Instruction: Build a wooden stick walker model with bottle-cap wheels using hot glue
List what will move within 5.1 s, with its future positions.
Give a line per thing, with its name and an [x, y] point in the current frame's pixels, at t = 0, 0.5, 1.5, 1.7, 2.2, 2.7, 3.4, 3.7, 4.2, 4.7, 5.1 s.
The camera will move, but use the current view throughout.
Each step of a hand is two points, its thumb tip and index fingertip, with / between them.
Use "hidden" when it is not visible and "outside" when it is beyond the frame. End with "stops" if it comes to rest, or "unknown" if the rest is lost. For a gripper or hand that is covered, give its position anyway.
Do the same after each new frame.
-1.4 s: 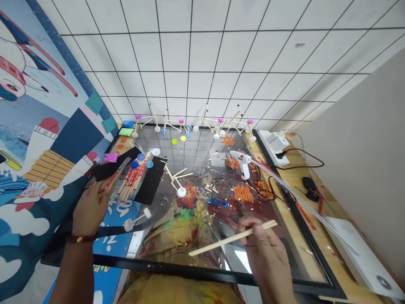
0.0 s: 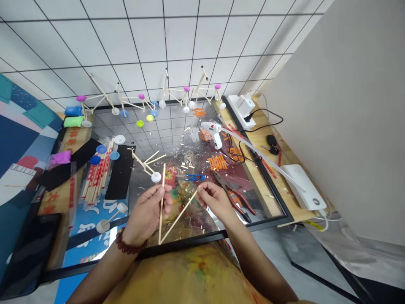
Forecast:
wooden chopstick: [162, 203] [157, 190] [172, 206] [174, 204] [175, 202] [177, 203] [177, 201] [178, 202] [176, 197] stops
red-handled pliers: [232, 193] [232, 193] [236, 194] [223, 198] [208, 205] [211, 208] [212, 210] [211, 209] [210, 203] [210, 201] [209, 197]
left hand: [167, 190]/[170, 190] [157, 191]/[161, 192] [180, 196]/[182, 200] [182, 194]/[185, 197] [184, 193]/[186, 196] [183, 194]/[188, 194] [186, 191]/[189, 202] [188, 193]/[189, 205] [186, 189]/[187, 200] [187, 184]/[189, 196] [186, 185]/[187, 197]
right hand: [197, 187]/[199, 195] [186, 215]/[180, 218] [235, 208]/[238, 213] [236, 220]/[227, 218] [219, 234]/[209, 224] [217, 229]/[212, 224] [218, 226]/[205, 207] [215, 222]/[213, 219] [212, 211]/[205, 201] [214, 208]/[209, 203] [214, 203]/[206, 194]

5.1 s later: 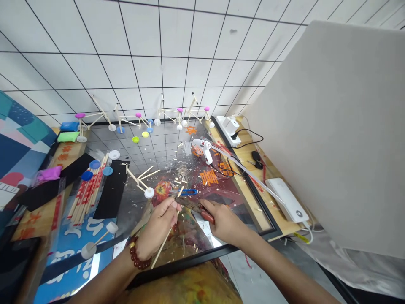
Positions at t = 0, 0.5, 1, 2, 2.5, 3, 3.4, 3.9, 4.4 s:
wooden chopstick: [168, 210] [166, 207] [166, 210] [161, 207] [162, 210] [164, 208] [165, 201] hidden hidden
red-handled pliers: [202, 211] [202, 204] [199, 209] [194, 203] [196, 205] [195, 203] [195, 190] [202, 204] [197, 218]
left hand: [180, 200]/[181, 212] [179, 195]/[179, 205] [173, 201]/[177, 209] [168, 197]/[172, 207] [170, 199]/[174, 208] [174, 195]/[176, 204] [173, 188]/[174, 198] [157, 217]/[165, 213] [159, 218]/[162, 208]
right hand: [207, 217]/[199, 209] [204, 211]/[195, 198] [207, 217]/[193, 205] [202, 206]/[190, 194] [204, 214]/[191, 207] [203, 211]/[192, 200] [204, 196]/[195, 186] [205, 216]/[195, 209] [202, 222]/[187, 213]

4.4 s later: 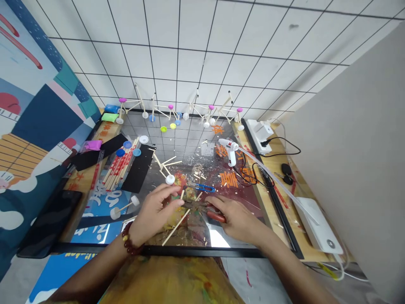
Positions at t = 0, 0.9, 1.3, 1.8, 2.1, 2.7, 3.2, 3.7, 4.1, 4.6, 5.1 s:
red-handled pliers: [212, 212] [250, 208] [250, 209] [255, 211] stops
short wooden stick piece: [182, 195] [174, 196] [170, 191] [178, 192] [179, 188] [193, 160] [194, 161] [185, 155] [193, 160] stops
wooden stick frame with white bottle-cap wheel: [162, 166] [162, 166] [162, 166] [162, 166] [162, 166] [163, 164] [177, 159] [153, 137] [173, 152] [175, 156] [177, 158]
left hand: [179, 201]/[182, 193] [173, 191]/[171, 194] [166, 189]/[166, 187] [173, 190]/[174, 189] [174, 185]/[176, 185] [165, 160]/[158, 171] [177, 159]/[177, 160] [152, 134]/[152, 133] [172, 152]/[174, 149] [177, 171]/[170, 144] [174, 169]/[169, 150]
right hand: [216, 217]/[203, 205] [247, 213]/[255, 203] [246, 212]/[255, 204] [212, 209]/[212, 208] [189, 190]/[183, 188] [196, 163]/[192, 161] [197, 165]/[193, 164] [191, 158]/[188, 157] [197, 163]/[195, 164] [196, 165]/[191, 161] [195, 165]/[191, 161]

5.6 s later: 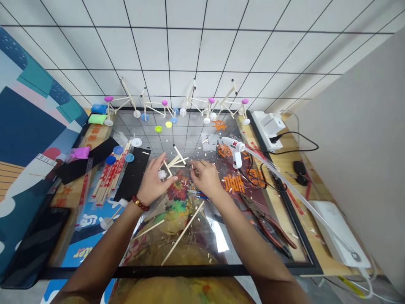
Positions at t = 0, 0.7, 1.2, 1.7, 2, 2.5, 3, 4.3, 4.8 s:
left hand: [174, 176]/[168, 154] [173, 172]/[173, 161] [176, 176]/[164, 149] [176, 176]/[169, 157] stops
right hand: [193, 170]/[189, 164] [187, 168]/[189, 167] [188, 169]/[189, 166] [189, 167]/[190, 168] [189, 168]/[189, 169] [189, 167]/[190, 170] [189, 167]/[190, 169] [226, 147]/[228, 142] [226, 148]/[227, 142]

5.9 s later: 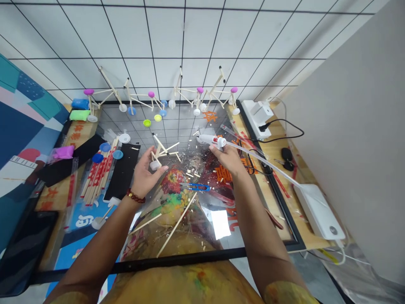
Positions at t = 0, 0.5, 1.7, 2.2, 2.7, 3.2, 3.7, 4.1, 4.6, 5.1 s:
wooden stick frame with white bottle-cap wheel: [160, 155] [163, 156] [150, 151] [165, 165] [161, 162] [160, 162] [162, 163] [157, 164] [156, 167] [154, 166]
left hand: [166, 168]/[155, 147] [166, 169]/[157, 148] [155, 161]/[149, 145] [160, 160]/[163, 162] [153, 160]/[154, 156] [157, 169]/[155, 155] [155, 168]/[152, 151] [152, 163]/[153, 155] [153, 167]/[157, 163] [154, 167]/[157, 163]
right hand: [210, 147]/[209, 144] [208, 146]/[208, 142] [209, 150]/[209, 145] [209, 153]/[215, 147] [210, 152]/[215, 145] [216, 159]/[220, 153] [181, 157]/[181, 159] [185, 159]/[184, 160] [157, 173]/[153, 172] [155, 170]/[155, 169]

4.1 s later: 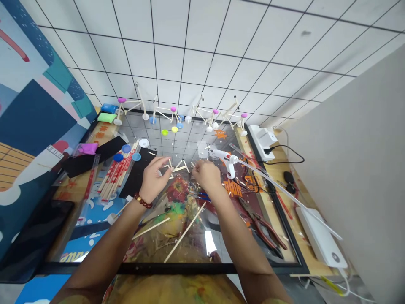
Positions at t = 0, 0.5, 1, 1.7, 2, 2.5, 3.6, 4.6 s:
left hand: [172, 167]/[172, 160] [172, 172]/[176, 168] stops
right hand: [198, 169]/[196, 169] [177, 177]/[173, 176] [175, 173]/[175, 173] [174, 173]/[175, 173] [175, 173]/[175, 172] [178, 172]/[179, 173] [176, 174]/[182, 173] [174, 175]/[180, 174]

